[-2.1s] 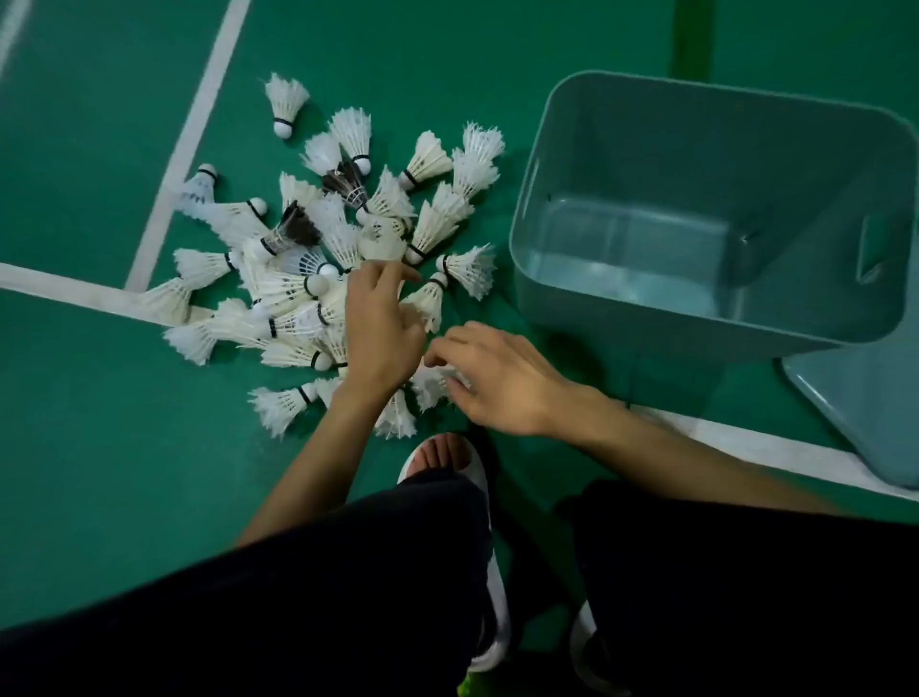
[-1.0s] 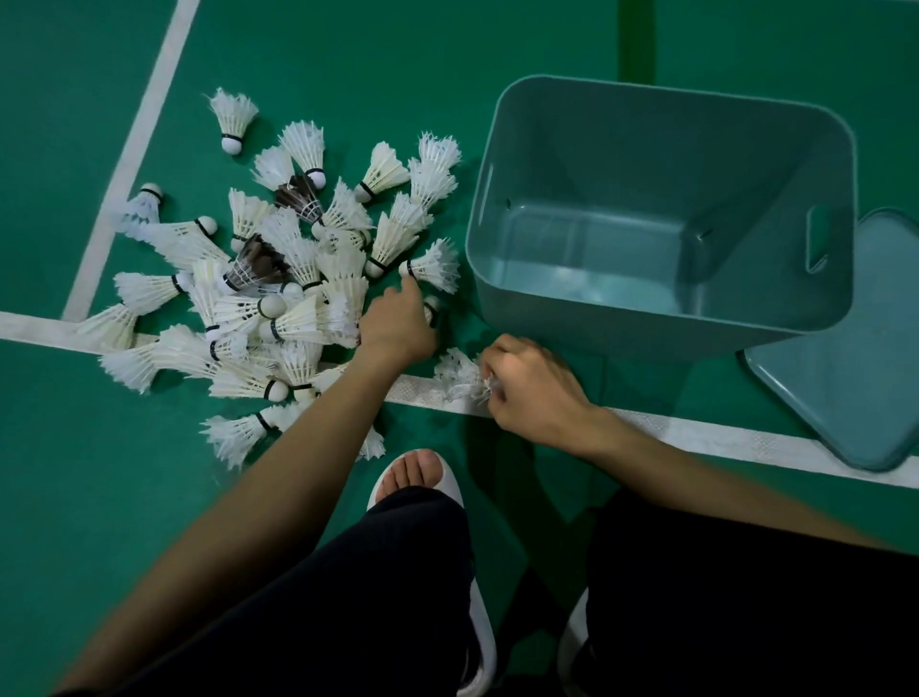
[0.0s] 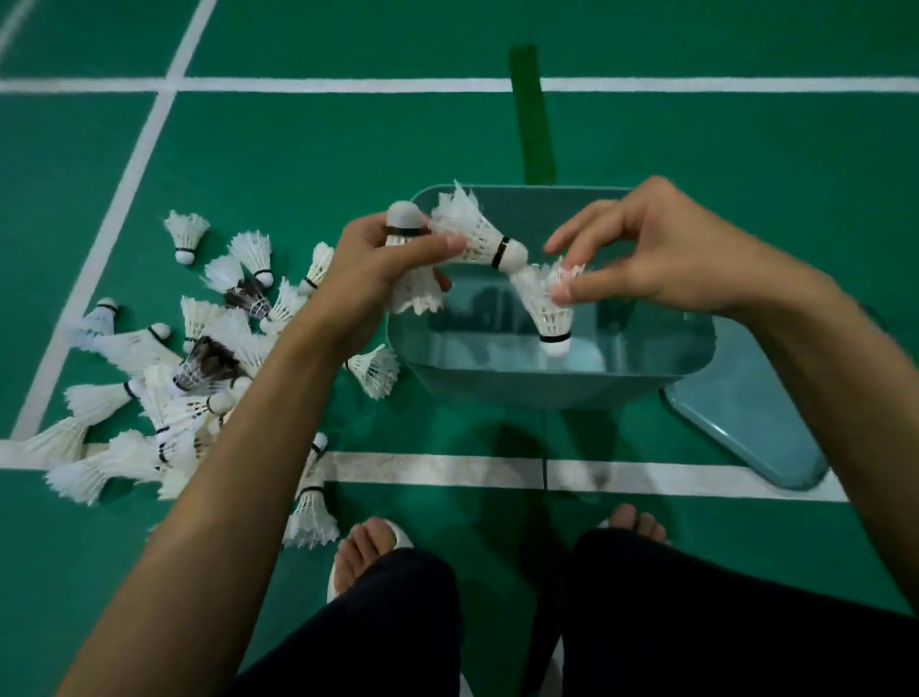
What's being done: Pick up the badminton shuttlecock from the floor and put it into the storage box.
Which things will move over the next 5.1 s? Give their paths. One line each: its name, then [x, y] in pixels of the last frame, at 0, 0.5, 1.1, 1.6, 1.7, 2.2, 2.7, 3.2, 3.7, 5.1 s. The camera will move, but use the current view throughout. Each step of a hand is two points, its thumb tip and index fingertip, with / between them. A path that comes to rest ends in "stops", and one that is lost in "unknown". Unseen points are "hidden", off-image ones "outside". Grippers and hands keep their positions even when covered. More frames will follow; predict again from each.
frayed white shuttlecock: [549, 305] [502, 293] [499, 334] [533, 311] [530, 294] [496, 287] [507, 278] [521, 267] [508, 289] [459, 295]
white shuttlecock with black band: [411, 259] [497, 362] [464, 353] [465, 366] [456, 367] [455, 360] [470, 353] [481, 305] stops
ragged white shuttlecock: [477, 234] [501, 313] [484, 297] [480, 298] [477, 301] [480, 293] [487, 291] [495, 250] [490, 290] [447, 292]
left hand: [463, 253]/[447, 254] [505, 335]/[484, 309] [508, 324]/[477, 317] [493, 356]/[479, 338] [481, 355]/[472, 341] [475, 340]/[467, 290] [489, 318]/[478, 295] [515, 220]/[521, 267] [473, 306]/[477, 304] [345, 324]/[321, 308]
right hand: [553, 301]/[560, 289] [511, 288]/[512, 291] [519, 282]/[501, 284] [533, 309]/[536, 304] [528, 288]/[535, 288] [490, 289]/[495, 290] [486, 273]/[496, 279] [519, 255]/[520, 268] [519, 284]/[526, 282] [350, 253]/[346, 265]

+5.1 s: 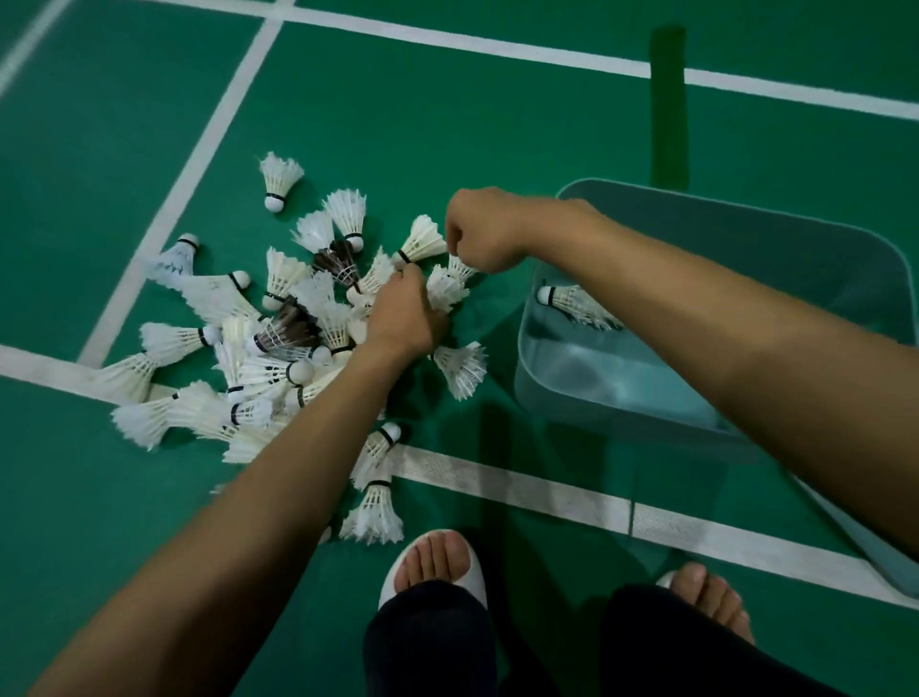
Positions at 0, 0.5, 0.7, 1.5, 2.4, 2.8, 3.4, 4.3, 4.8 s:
cream feather shuttlecock: hidden hidden [408, 331] [681, 303] [615, 356] [599, 353] [576, 348] [666, 310] [670, 316]
white feather shuttlecock: [442, 290] [449, 290] [430, 283] [688, 308] [666, 348] [714, 332] [658, 316] [719, 309] [689, 323]
white feather shuttlecock: [459, 269] [469, 278] [457, 284] [704, 308] [630, 306] stops
left hand: [442, 312]/[417, 290] [459, 300]/[438, 285] [438, 309]/[422, 288] [671, 333]/[646, 289] [675, 362]/[648, 349] [710, 369]/[640, 347] [613, 374]/[614, 286] [664, 334]/[658, 282] [625, 356]/[628, 303]
right hand: [479, 239]/[465, 251] [452, 256]/[457, 243] [450, 267]/[455, 242] [718, 301]/[741, 299] [678, 268]/[689, 304] [741, 328]/[748, 333] [676, 310]/[676, 308] [760, 310]/[745, 302] [720, 308]/[716, 316]

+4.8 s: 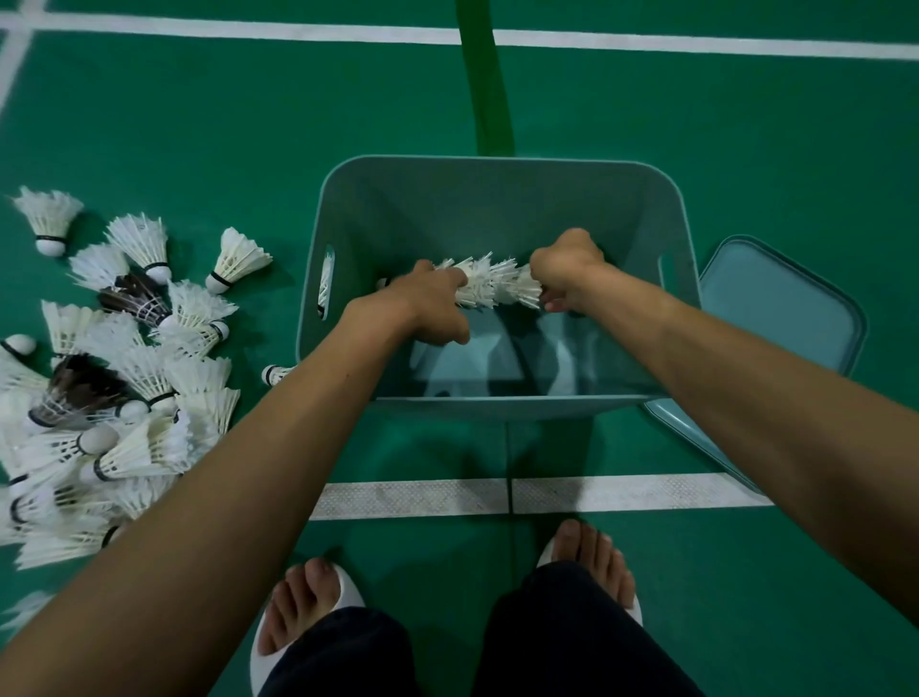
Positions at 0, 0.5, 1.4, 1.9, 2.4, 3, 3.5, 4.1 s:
frayed white shuttlecock: hidden hidden [264, 368] [251, 332] [208, 344] [192, 274] [277, 361] hidden
cream feather shuttlecock: hidden hidden [188, 388] [187, 373] [173, 338] [159, 325] [126, 280] [438, 175]
white feather shuttlecock: hidden hidden hidden [197, 413] [193, 384] [158, 389] [130, 364] hidden
white feather shuttlecock: hidden hidden hidden hidden hidden hidden [178, 277] [489, 202]
left hand: [459, 335]/[460, 279] [446, 312]/[460, 266] [222, 421]/[180, 397] [220, 422]/[166, 407] [196, 406]/[182, 412] [146, 344]/[144, 357] [119, 307]/[90, 293] [453, 191]/[424, 191]
right hand: [544, 266]/[540, 274] [549, 241]/[550, 258] [234, 463]/[235, 421] [258, 416]/[249, 372] [247, 387]/[232, 372] [224, 313]/[220, 308] [179, 277]/[172, 269] [481, 174]/[483, 166]

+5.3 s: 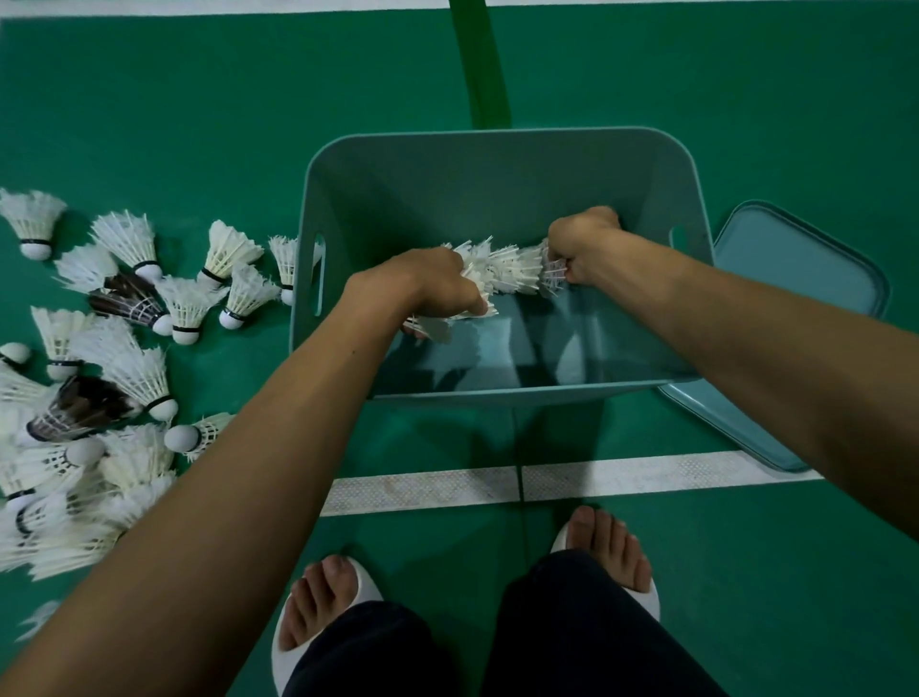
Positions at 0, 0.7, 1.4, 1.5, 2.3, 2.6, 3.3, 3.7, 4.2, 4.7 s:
cream feather shuttlecock: [471, 295] [477, 299] [428, 340] [418, 329] [397, 338] stops
white feather shuttlecock: [428, 325] [422, 326] hidden hidden [426, 302] [487, 337] [441, 311] [435, 316] stops
left hand: [485, 304]/[458, 288] [494, 305]/[467, 300] [414, 159]/[431, 236] [400, 154]/[429, 227] [440, 182]/[454, 254] [412, 288]/[407, 313] [390, 307]/[411, 313] [396, 299]/[407, 305] [236, 261]/[248, 271] [221, 444]/[199, 419]
right hand: [552, 259]/[560, 244] [535, 239]/[536, 240] [468, 323]/[462, 333] [443, 316]/[442, 321] [439, 298]/[450, 296] [489, 322]/[506, 323] [461, 309]/[454, 312] [484, 302]/[471, 317] [303, 250]/[289, 259] [281, 471]/[270, 472]

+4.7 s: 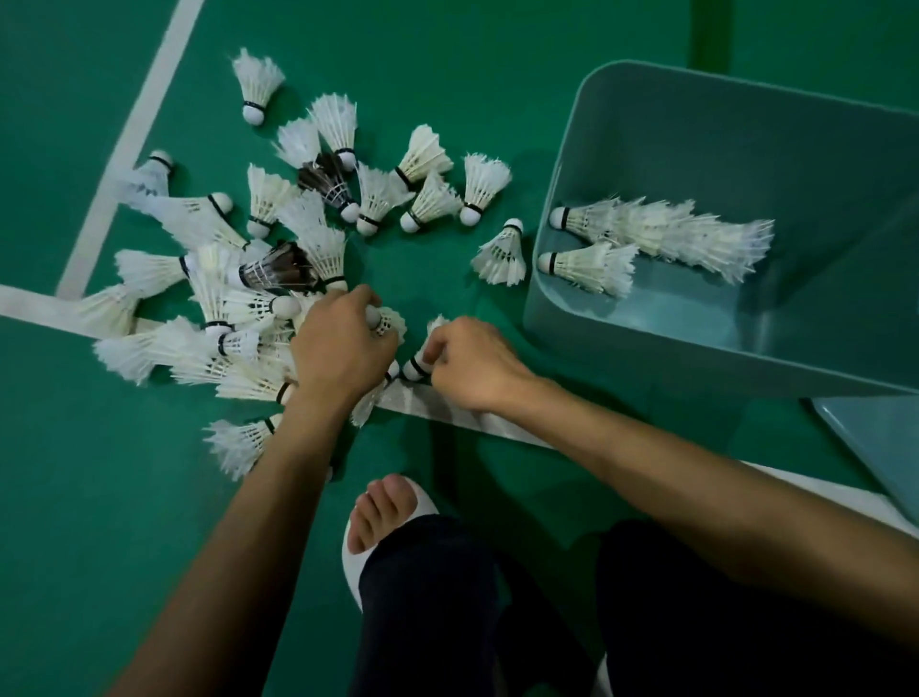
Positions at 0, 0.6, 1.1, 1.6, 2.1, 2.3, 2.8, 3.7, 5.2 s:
white feather shuttlecock: [481, 187] [481, 187] [481, 187] [481, 187] [481, 187] [481, 187] [481, 187] [481, 187] [523, 66]
cream feather shuttlecock: [421, 157] [421, 157] [421, 157] [421, 157] [421, 157] [421, 157] [421, 157] [421, 157] [454, 67]
ragged white shuttlecock: [425, 355] [425, 249] [774, 182] [648, 282] [620, 277] stops
white feather shuttlecock: [383, 322] [395, 162] [741, 61] [651, 229] [663, 231] [688, 245] [711, 284] [659, 273] [659, 273]
white feather shuttlecock: [431, 203] [431, 203] [431, 203] [431, 203] [431, 203] [431, 203] [431, 203] [431, 203] [478, 47]
left hand: [390, 331]/[375, 304] [342, 125]/[364, 165] [745, 56]/[714, 122] [620, 233]/[616, 239] [622, 253]/[618, 230] [658, 269]/[661, 242] [605, 267]/[617, 268] [642, 221]/[673, 205] [499, 44]/[451, 76]
right hand: [446, 370]/[429, 369] [428, 258]/[407, 226] [800, 192]/[826, 177] [666, 270]/[681, 266] [665, 246]/[682, 263] [703, 220]/[703, 244] [735, 279]/[747, 280] [687, 244]/[708, 257] [537, 6]/outside

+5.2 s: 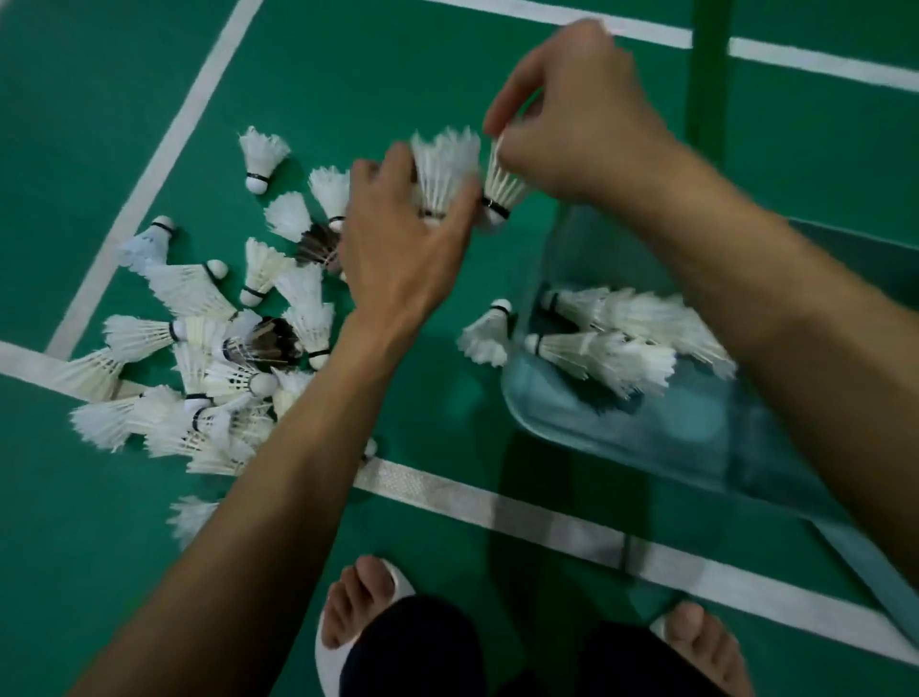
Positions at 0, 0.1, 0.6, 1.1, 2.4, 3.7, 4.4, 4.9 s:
white feather shuttlecock: [503, 184] [609, 170] [762, 407] [692, 377] [685, 392] hidden [685, 388] [672, 382]
cream feather shuttlecock: [438, 175] [532, 120] [736, 303] [646, 318] [770, 408] hidden [711, 395] [696, 389]
white feather shuttlecock: [458, 165] [569, 102] [766, 298] [662, 316] hidden [761, 372] [746, 407] [726, 399]
left hand: [477, 167]/[433, 186] [589, 107]/[541, 137] [766, 312]/[678, 327] [670, 338]/[607, 335] [635, 394]/[677, 325] [721, 402]/[736, 285] [614, 386]/[640, 350] [615, 374]/[641, 349]
right hand: [515, 137]/[493, 117] [605, 132]/[644, 74] [787, 380]/[799, 372] [716, 349]/[728, 345] [797, 382]/[808, 366] [776, 366]/[766, 361] [763, 395]/[765, 396] [737, 387]/[741, 384]

